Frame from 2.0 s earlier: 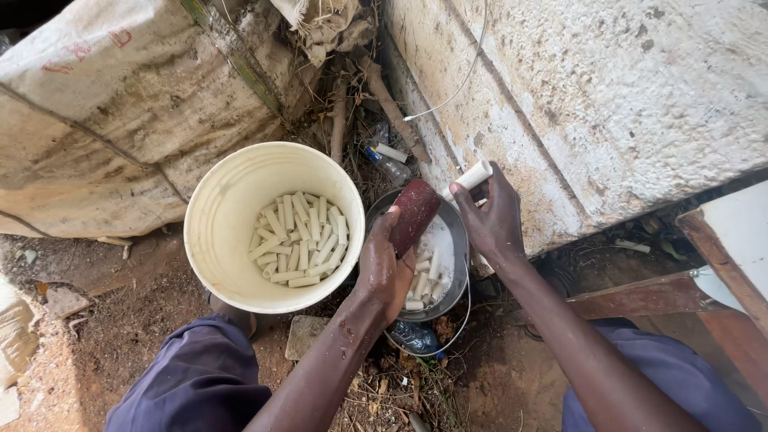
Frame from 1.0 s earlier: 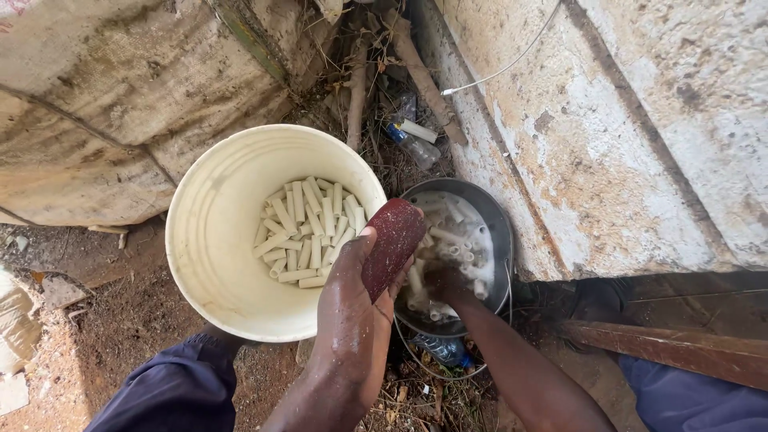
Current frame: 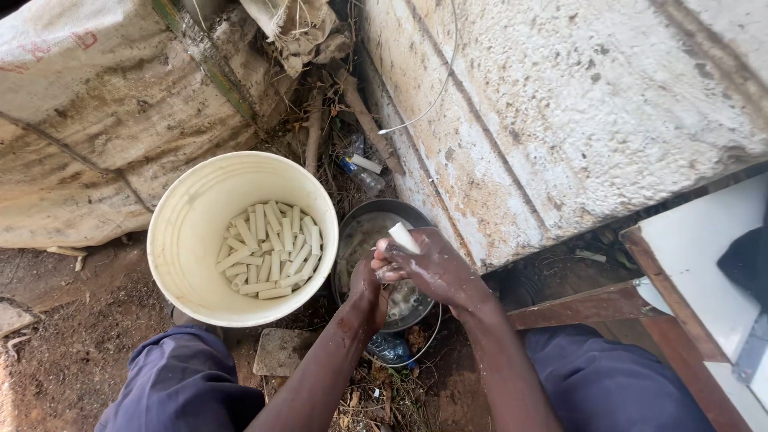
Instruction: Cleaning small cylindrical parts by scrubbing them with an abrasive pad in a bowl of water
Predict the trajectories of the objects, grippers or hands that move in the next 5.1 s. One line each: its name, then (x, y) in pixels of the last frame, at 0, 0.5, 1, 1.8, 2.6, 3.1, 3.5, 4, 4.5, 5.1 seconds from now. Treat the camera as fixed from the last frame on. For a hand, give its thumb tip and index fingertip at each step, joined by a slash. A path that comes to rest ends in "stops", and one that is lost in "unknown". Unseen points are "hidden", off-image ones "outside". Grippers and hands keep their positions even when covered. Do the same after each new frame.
dark red abrasive pad: (368, 258) (379, 268) (390, 264) (377, 275) (382, 286) (377, 287) (359, 274) (379, 266) (399, 257) (391, 232)
short white tube: (404, 240) (402, 272) (420, 276) (394, 255) (254, 205) (254, 205) (254, 205) hidden hidden hidden
short white tube: hidden hidden hidden hidden hidden (397, 274) (417, 268) (423, 249) (436, 236) (428, 228)
left hand: (383, 248)/(396, 244) (379, 276)/(383, 272) (398, 260)/(401, 271) (387, 277)/(393, 272) (390, 292)/(394, 283) (387, 281)/(385, 294) (365, 286)/(369, 274) (407, 266)/(417, 262) (383, 240)/(386, 244) (374, 237)/(388, 218)
right hand: (400, 239)/(401, 248) (400, 284)/(403, 280) (388, 283)/(391, 276) (395, 249)/(390, 258) (398, 255)/(393, 255) (399, 279)/(410, 272) (421, 247)/(413, 250) (410, 254)/(407, 259) (434, 240)/(425, 229) (432, 218)/(414, 215)

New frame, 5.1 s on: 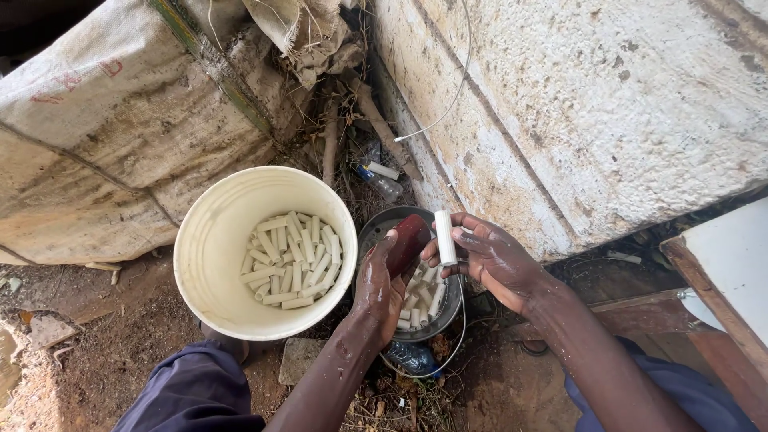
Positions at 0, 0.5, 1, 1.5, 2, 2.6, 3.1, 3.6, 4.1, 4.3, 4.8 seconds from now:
dark red abrasive pad: (408, 242) (402, 231) (407, 227) (413, 228) (415, 233) (408, 231) (414, 234) (415, 230) (416, 239) (405, 237) (418, 234)
short white tube: (445, 238) (446, 233) (442, 213) (432, 245) (432, 241) (449, 217) (447, 221) (449, 225) (454, 224) (457, 224) (453, 215)
left hand: (390, 248)/(404, 228) (392, 235)/(406, 226) (400, 230)/(403, 223) (404, 243)/(415, 236) (405, 240)/(413, 235) (395, 223)/(413, 219) (404, 228)/(411, 232) (403, 233)/(411, 234) (397, 235)/(411, 229) (384, 259)/(397, 230) (403, 231)/(414, 226)
right hand: (449, 228)/(431, 224) (447, 228)/(437, 222) (433, 217)/(433, 207) (432, 231)/(433, 232) (426, 222)/(427, 228) (444, 210)/(447, 210) (427, 225)/(433, 223) (431, 232)/(437, 232) (448, 216)/(455, 219) (455, 211)/(454, 212) (437, 215)/(446, 213)

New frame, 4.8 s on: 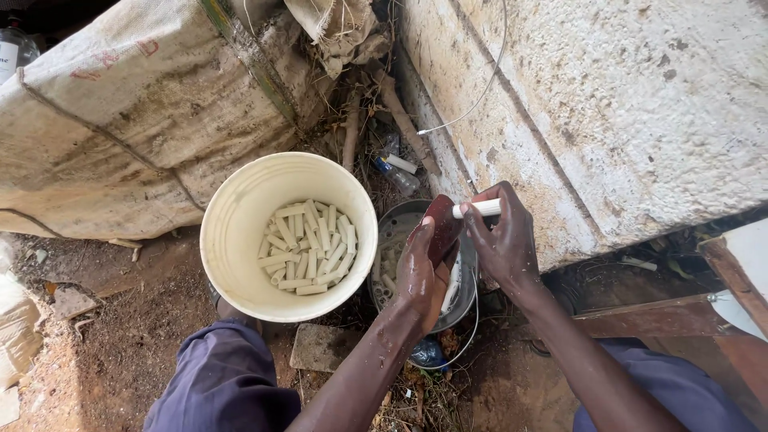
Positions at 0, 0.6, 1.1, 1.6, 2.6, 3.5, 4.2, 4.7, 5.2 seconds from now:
dark red abrasive pad: (440, 226) (449, 235) (423, 217) (427, 213) (438, 223) (431, 219) (436, 228) (428, 226) (435, 220)
short white tube: (478, 209) (502, 194) (479, 208) (466, 214) (487, 204) (469, 208) (468, 203) (466, 203) (477, 210)
left hand: (427, 222)/(437, 218) (426, 232)/(435, 229) (400, 223)/(407, 219) (412, 208)/(424, 206) (416, 225)/(422, 222) (421, 220)/(428, 214) (421, 228)/(436, 228) (405, 235)/(417, 232) (421, 212)/(438, 203)
right hand: (461, 208)/(470, 206) (485, 193)/(500, 186) (470, 216)/(468, 205) (453, 216)/(453, 209) (472, 201)/(479, 192) (454, 211)/(459, 203) (447, 217)/(450, 214) (446, 213)/(451, 212) (482, 203)/(469, 205)

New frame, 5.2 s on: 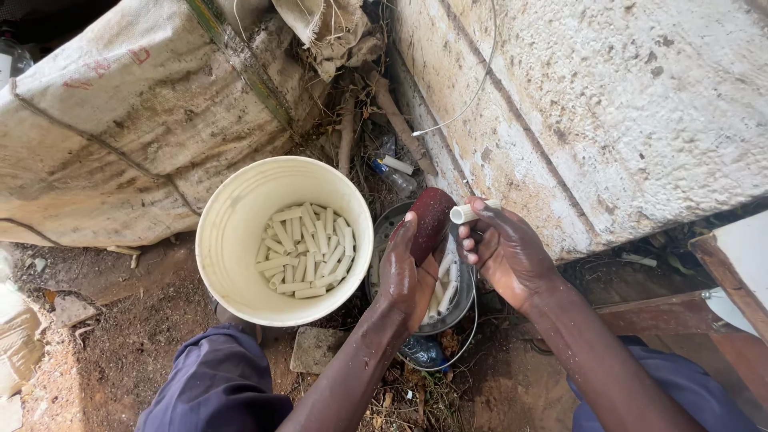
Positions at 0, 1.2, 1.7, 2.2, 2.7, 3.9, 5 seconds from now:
dark red abrasive pad: (430, 222) (411, 214) (408, 221) (406, 220) (413, 219) (405, 223) (413, 217)
short white tube: (472, 211) (437, 221) (442, 222) (445, 219) (448, 224) (450, 222) (475, 203)
left hand: (415, 214)/(433, 205) (401, 209)/(415, 206) (393, 215)/(409, 212) (389, 207)/(406, 203) (393, 213)/(413, 211) (389, 220)/(408, 215) (389, 223)/(401, 216)
right hand: (477, 204)/(464, 206) (437, 231)/(434, 231) (432, 226)/(436, 224) (451, 214)/(438, 231) (435, 239)/(437, 233) (441, 222)/(449, 224) (472, 202)/(470, 208)

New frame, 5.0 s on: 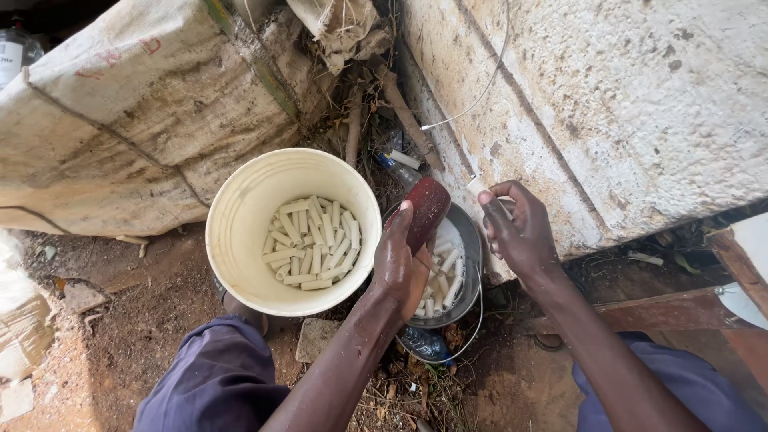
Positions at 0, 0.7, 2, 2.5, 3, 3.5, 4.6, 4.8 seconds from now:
dark red abrasive pad: (425, 211) (430, 202) (433, 211) (429, 207) (430, 209) (441, 217) stops
short white tube: (487, 198) (472, 209) (480, 207) (467, 205) (456, 213) (466, 199) (469, 212) (468, 212)
left hand: (400, 216)/(412, 210) (425, 206)/(428, 203) (432, 217)/(435, 209) (425, 213)/(428, 198) (425, 205)/(439, 193) (440, 212)/(449, 215) (438, 216)/(440, 205) (439, 213)/(445, 198)
right hand: (484, 197)/(482, 203) (469, 211)/(464, 206) (465, 211)/(466, 193) (482, 206)/(466, 191) (463, 221)/(451, 215) (454, 215)/(455, 196) (480, 209)/(465, 183) (477, 207)/(462, 182)

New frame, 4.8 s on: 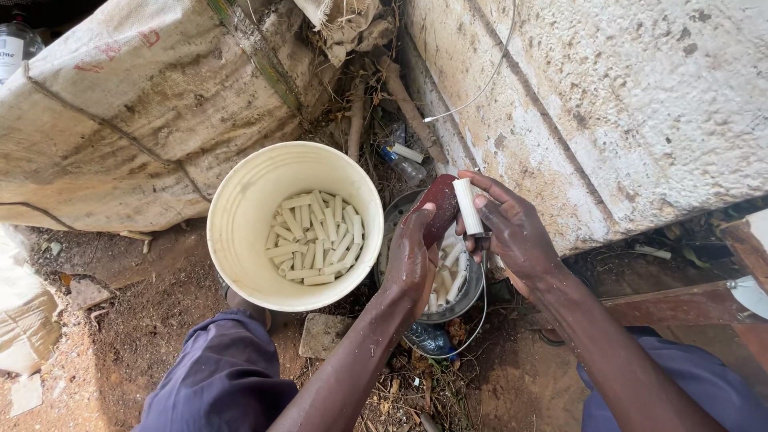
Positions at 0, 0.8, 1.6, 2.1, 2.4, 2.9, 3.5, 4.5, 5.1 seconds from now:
dark red abrasive pad: (437, 206) (462, 221) (464, 236) (461, 252) (460, 236) (455, 224) (460, 222) (456, 233) (457, 220)
short white tube: (468, 206) (476, 231) (473, 230) (485, 215) (492, 205) (489, 210) (477, 215) (480, 212) (484, 208)
left hand: (439, 208)/(445, 192) (444, 227)/(451, 215) (459, 230)/(459, 225) (459, 223)/(475, 218) (441, 219)/(463, 219) (432, 217)/(457, 215) (448, 213)/(471, 211) (445, 221)/(465, 219) (453, 224)/(456, 202)
right hand: (478, 201)/(463, 175) (482, 200)/(489, 198) (480, 197)/(479, 212) (492, 183)/(497, 195) (501, 173)/(501, 184) (507, 177)/(497, 179) (482, 198)/(481, 195) (492, 193)/(491, 194) (495, 183)/(489, 179)

